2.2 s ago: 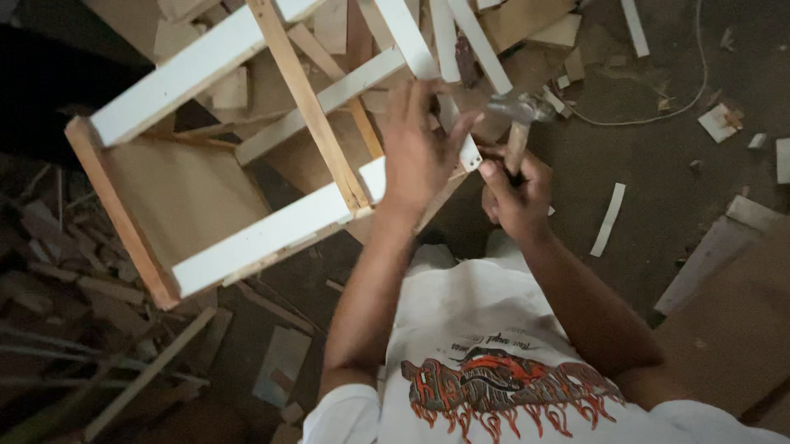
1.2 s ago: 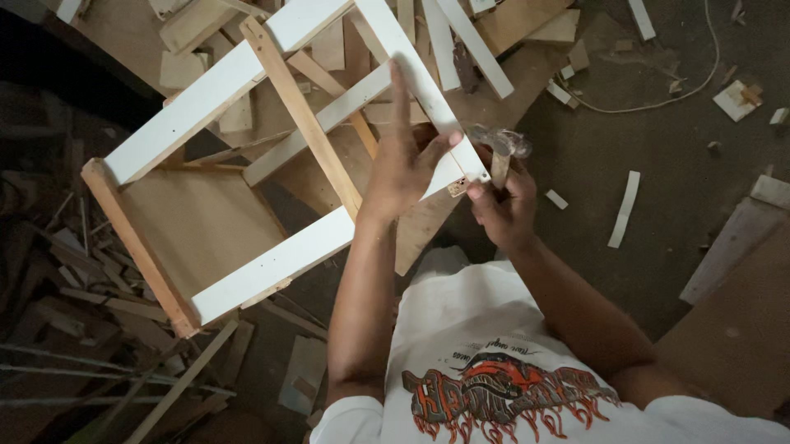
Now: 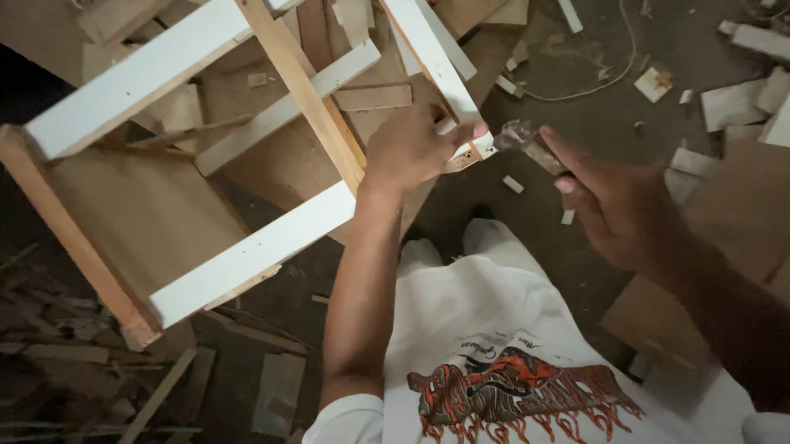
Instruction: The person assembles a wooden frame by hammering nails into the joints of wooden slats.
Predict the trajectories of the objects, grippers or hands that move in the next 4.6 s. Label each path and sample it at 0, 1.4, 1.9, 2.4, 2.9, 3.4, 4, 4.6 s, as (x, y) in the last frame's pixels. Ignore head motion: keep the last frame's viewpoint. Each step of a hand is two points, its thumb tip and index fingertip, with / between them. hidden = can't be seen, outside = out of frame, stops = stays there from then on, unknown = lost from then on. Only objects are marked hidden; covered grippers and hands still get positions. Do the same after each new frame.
claw hammer with wooden handle: (538, 153) (529, 159) (546, 141) (581, 134) (543, 150) (512, 145) (505, 153) (542, 158)
wooden frame with white slats: (253, 148) (257, 151) (263, 161) (266, 160) (275, 153) (275, 164) (259, 183) (251, 153)
left hand: (487, 131)/(455, 128) (488, 126)/(449, 113) (483, 134)/(453, 138) (479, 133)/(444, 150) (482, 129)/(452, 128) (467, 130)/(424, 89) (483, 96)/(452, 111) (490, 58)/(479, 69)
right hand: (565, 186)/(552, 133) (543, 195)/(529, 152) (554, 194)/(544, 150) (542, 198)/(525, 154) (544, 176)/(554, 133) (469, 162)/(484, 139) (459, 177)/(472, 160) (540, 188)/(528, 159)

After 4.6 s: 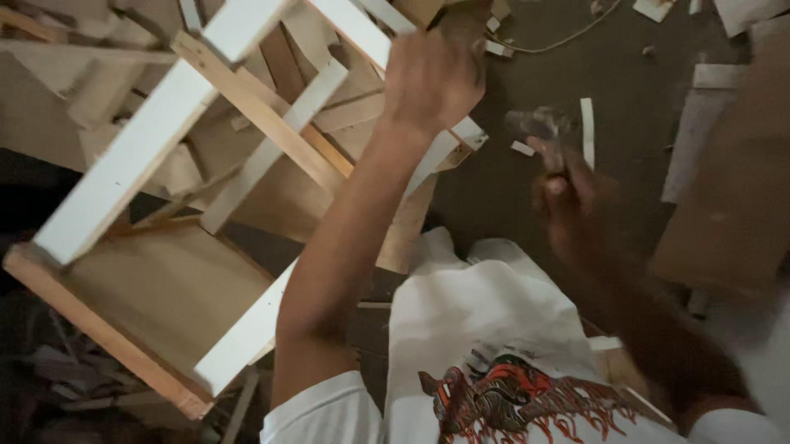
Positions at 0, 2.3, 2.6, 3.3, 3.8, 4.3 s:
claw hammer with wooden handle: (549, 146) (532, 144) (520, 168) (530, 199) (472, 272) (526, 359)
wooden frame with white slats: (253, 183) hidden (272, 205) (437, 134) stops
right hand: (551, 178)/(534, 146) (548, 166)/(546, 132) (548, 195)/(530, 152) (545, 222)/(530, 210) (486, 283)/(487, 267) (539, 364)/(529, 353)

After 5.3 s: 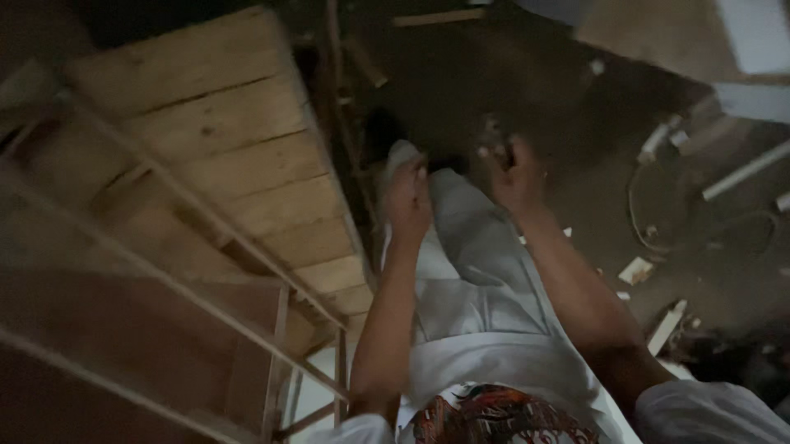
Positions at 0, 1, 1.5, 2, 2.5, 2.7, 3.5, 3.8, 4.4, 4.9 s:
claw hammer with wooden handle: (497, 143) (640, 138) outside outside outside outside outside outside (637, 53) (457, 36)
wooden frame with white slats: (747, 55) (747, 55) (747, 55) outside outside outside outside stops
left hand: (422, 167)/(423, 154) (584, 129)/(593, 113) outside outside outside outside outside outside (495, 12)/outside (375, 50)/(368, 33)
right hand: (483, 150)/(501, 153) (618, 150)/(635, 164) (744, 80)/outside outside outside outside outside outside (616, 56)/(621, 43) (447, 44)/(460, 43)

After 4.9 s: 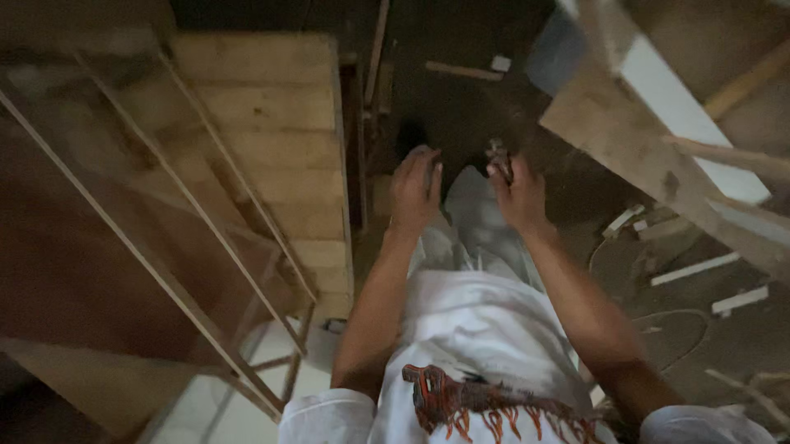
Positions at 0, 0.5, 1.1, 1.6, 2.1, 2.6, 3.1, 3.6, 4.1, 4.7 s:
claw hammer with wooden handle: (500, 162) (439, 151) (402, 151) (408, 152) (486, 180) (598, 220) outside outside outside outside
wooden frame with white slats: (704, 111) (704, 111) (704, 111) (704, 111) (704, 111) (704, 111) outside outside outside outside
left hand: (438, 163)/(436, 150) (384, 176)/(382, 166) (352, 190)/(348, 179) (367, 177)/(366, 166) (412, 179)/(410, 170) (632, 189)/(659, 178) outside outside outside outside
right hand: (493, 167)/(500, 165) (431, 157)/(440, 156) (396, 160)/(402, 147) (402, 162)/(411, 158) (459, 177)/(478, 183) (583, 230)/(598, 212) outside outside outside outside

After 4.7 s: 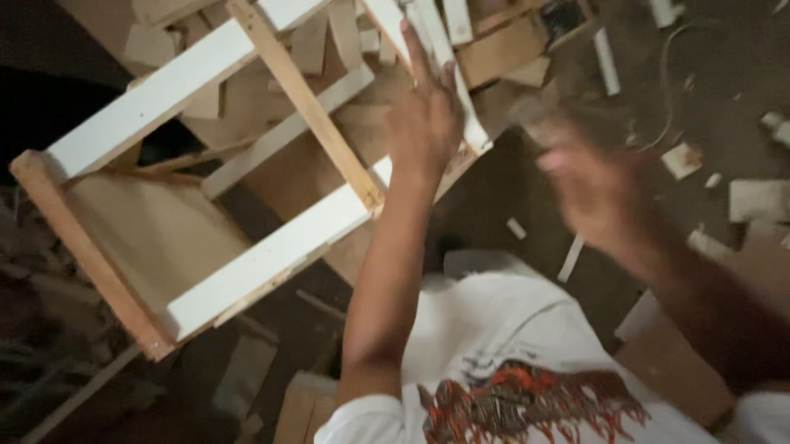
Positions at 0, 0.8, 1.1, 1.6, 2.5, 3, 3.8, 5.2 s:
claw hammer with wooden handle: (543, 130) (525, 135) (529, 127) (502, 148) (552, 121) (532, 127) (534, 124) (567, 117)
left hand: (451, 66)/(397, 25) (448, 63)/(392, 17) (443, 62)/(389, 18) (442, 62)/(389, 18) (435, 62)/(391, 18) (437, 61)/(391, 15) (441, 76)/(401, 26) (425, 82)/(380, 38)
right hand: (564, 154)/(554, 131) (552, 162)/(550, 138) (550, 141)/(545, 107) (528, 177)/(522, 144) (553, 163)/(549, 129) (541, 165)/(530, 124) (543, 155)/(546, 107) (562, 156)/(556, 130)

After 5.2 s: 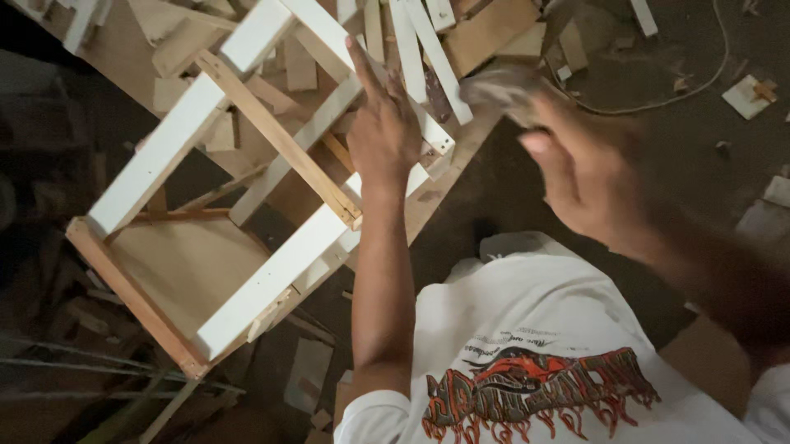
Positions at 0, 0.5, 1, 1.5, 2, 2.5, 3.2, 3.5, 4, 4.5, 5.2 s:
claw hammer with wooden handle: (521, 106) (484, 127) (517, 101) (459, 150) (473, 146) (487, 46) (500, 33) (517, 25) (503, 46) (447, 147) (461, 137)
wooden frame with white slats: (262, 191) (269, 190) (261, 194) (274, 211) (272, 215) (285, 198) (304, 197) (313, 164) (308, 142) (278, 199) (298, 180)
left hand: (397, 82)/(344, 48) (402, 84)/(347, 52) (404, 87)/(330, 53) (396, 139)/(337, 145) (374, 256)/(312, 222) (350, 329)/(333, 290) (376, 319)/(335, 304) (386, 287)/(346, 279) (386, 231)/(375, 220) (373, 345)/(348, 365) (350, 306)/(325, 305)
right hand: (524, 146)/(510, 122) (497, 150)/(484, 105) (505, 127)/(518, 98) (449, 159)/(457, 154) (455, 157)/(460, 142) (453, 79)/(470, 57) (462, 78)/(476, 36) (485, 62)/(491, 27) (459, 81)/(471, 49) (412, 159)/(429, 143) (426, 127)/(435, 103)

